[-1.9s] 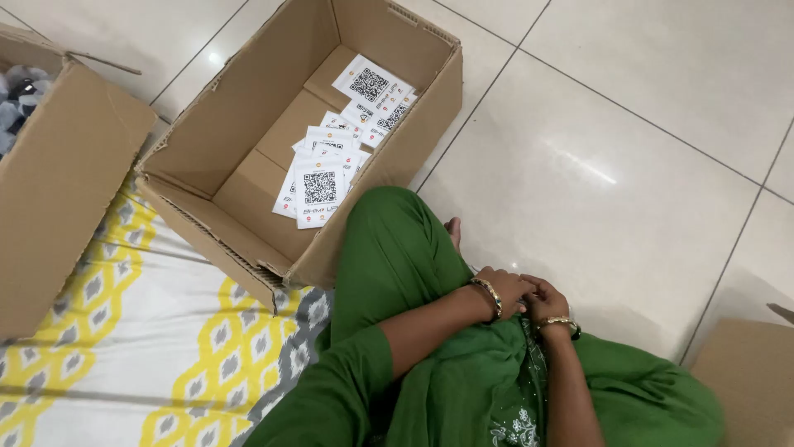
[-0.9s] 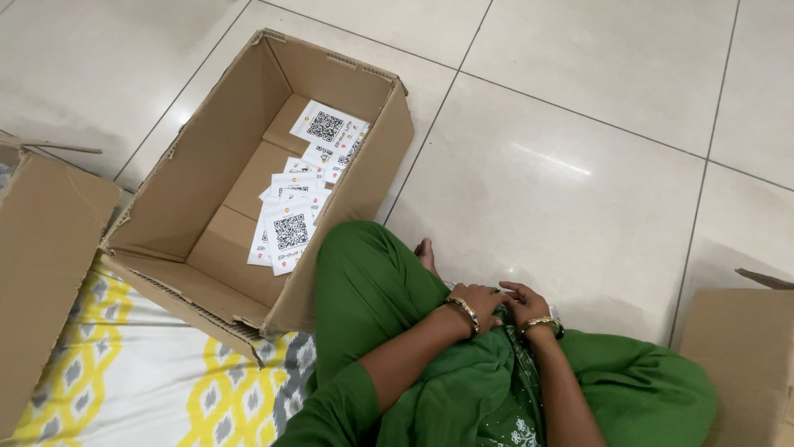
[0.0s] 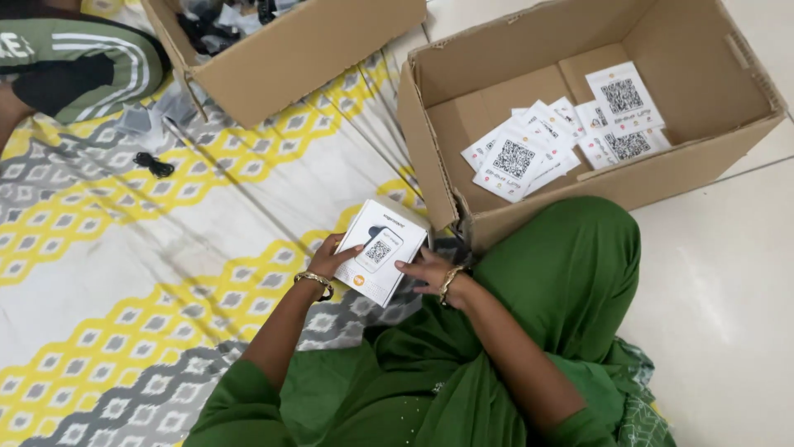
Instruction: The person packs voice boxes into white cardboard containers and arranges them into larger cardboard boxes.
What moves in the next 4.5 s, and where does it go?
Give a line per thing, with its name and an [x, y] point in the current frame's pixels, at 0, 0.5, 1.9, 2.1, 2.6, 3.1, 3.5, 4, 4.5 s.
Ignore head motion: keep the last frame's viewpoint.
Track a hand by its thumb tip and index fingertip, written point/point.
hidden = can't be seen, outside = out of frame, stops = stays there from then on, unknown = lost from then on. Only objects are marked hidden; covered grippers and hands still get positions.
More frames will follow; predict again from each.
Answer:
white cardboard product box: [380, 252] [638, 268] [787, 395] [792, 390] [732, 373] [756, 377] [709, 368] stops
left hand: [361, 251]/[351, 240] [465, 242]/[516, 173] [657, 391]/[669, 377] [657, 391]/[655, 381] [674, 404]/[656, 369] [695, 415]/[692, 396] outside outside outside
right hand: [396, 263]/[406, 253] [626, 326]/[767, 273] outside outside [685, 383]/[734, 348] [731, 417]/outside outside outside outside

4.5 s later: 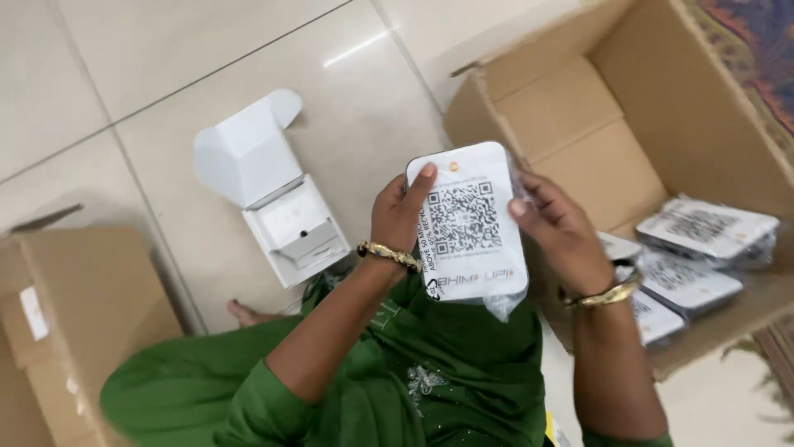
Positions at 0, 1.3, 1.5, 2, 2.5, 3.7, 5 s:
plastic-wrapped voice box with QR code: [465, 223] [331, 224] [332, 225] [318, 232] [318, 232] hidden hidden
white QR code card: outside outside outside outside outside [311, 235] [312, 225]
left hand: [427, 167]/[441, 180] [351, 261]/[322, 230] [350, 262]/[322, 232] [85, 401]/[83, 399] [167, 395]/[152, 407] [336, 265]/[305, 231] [362, 262]/[322, 217]
right hand: [515, 205]/[510, 176] [363, 259]/[356, 217] [363, 258]/[357, 217] [97, 375]/[81, 360] [114, 393]/[133, 357] [357, 221]/[362, 200] [375, 255]/[389, 204]

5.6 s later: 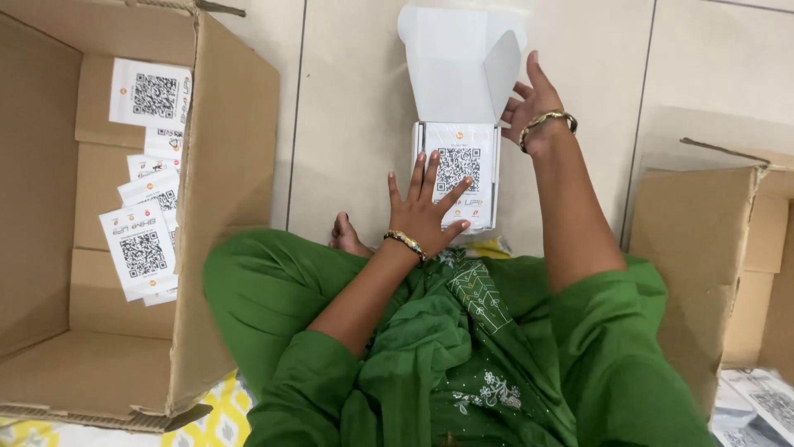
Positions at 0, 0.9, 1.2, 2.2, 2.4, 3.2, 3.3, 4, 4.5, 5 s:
white cardboard product box: [457, 171] [464, 167] [456, 167] [465, 150] [469, 133] [466, 136] [466, 136] [466, 136] [468, 135] [476, 122]
white QR code card: [458, 174] [464, 203] [464, 203] hidden hidden hidden hidden hidden hidden hidden
left hand: [467, 225]/[469, 179] [410, 167]/[383, 137] [413, 163]/[401, 129] [439, 206]/[428, 140] [424, 186]/[402, 130] [439, 193]/[426, 183] [437, 193]/[424, 180] [441, 202]/[433, 191] [441, 199]/[422, 175] [444, 149]/[457, 126]
right hand: [532, 53]/[512, 81] [517, 139]/[510, 111] [510, 140]/[501, 113] [492, 199]/[507, 155] [472, 199]/[498, 153] [477, 202]/[486, 187] [477, 204]/[488, 187] [476, 206]/[489, 188] [475, 207]/[490, 187] [480, 182]/[476, 125]

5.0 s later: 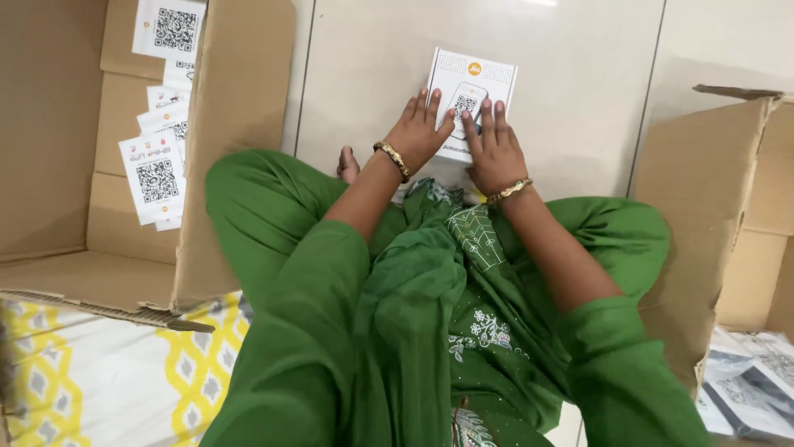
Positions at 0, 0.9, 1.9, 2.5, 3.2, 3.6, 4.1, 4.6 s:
left hand: [436, 133]/[450, 110] [425, 154]/[439, 133] [436, 150]/[451, 130] [428, 148]/[455, 133] outside [410, 140]/[400, 107] [417, 230]/[413, 184] [415, 221]/[418, 194]
right hand: [470, 166]/[467, 107] [479, 167]/[472, 145] [478, 154]/[454, 142] [481, 155]/[459, 143] outside [502, 141]/[505, 114] [442, 196]/[447, 174] [444, 188]/[447, 167]

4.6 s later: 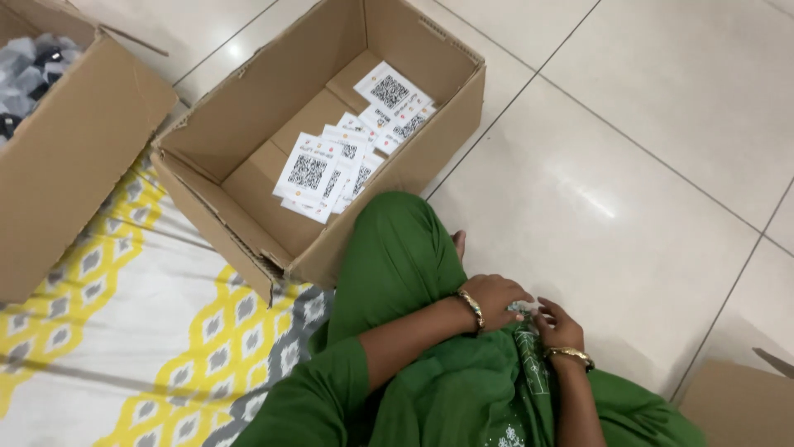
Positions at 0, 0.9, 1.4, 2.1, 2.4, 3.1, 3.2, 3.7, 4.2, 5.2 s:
white QR code card: [308, 171] [308, 171] [308, 171] [353, 181] [350, 179] [336, 172] [339, 172] [347, 169] stops
left hand: [522, 318]/[533, 299] [492, 243]/[499, 219] [367, 230]/[369, 213] [343, 194]/[317, 184] [350, 192]/[342, 190] [305, 190]/[294, 173] [301, 185]/[295, 176] [298, 193]/[290, 172] [471, 295]/[480, 277] [216, 422]/[210, 417]
right hand: [534, 309]/[541, 295] [532, 314]/[537, 301] [528, 320]/[534, 307] [533, 319]/[539, 305] [530, 322]/[536, 309] [527, 324]/[534, 310] [528, 323]/[534, 310] [534, 320]/[540, 306] [547, 324]/[555, 317] [254, 403]/[259, 338]

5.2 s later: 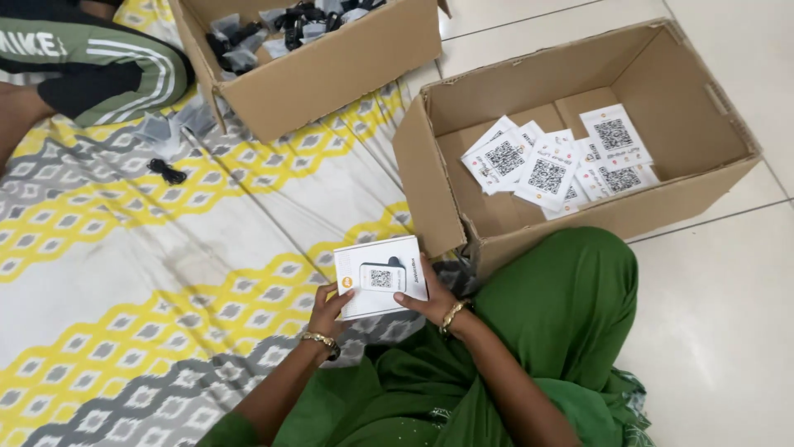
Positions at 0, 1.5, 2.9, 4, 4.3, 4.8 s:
white cardboard product box: [380, 277] [740, 437] outside [706, 413] [698, 416] [699, 416]
left hand: [350, 293]/[341, 287] [725, 391]/[692, 397] [673, 437]/[696, 430] [652, 425]/[662, 416] [646, 434]/[649, 406] [643, 427]/[637, 414]
right hand: [398, 301]/[422, 256] outside outside [695, 417]/[719, 404] [689, 420]/[708, 404] [693, 422]/[713, 410]

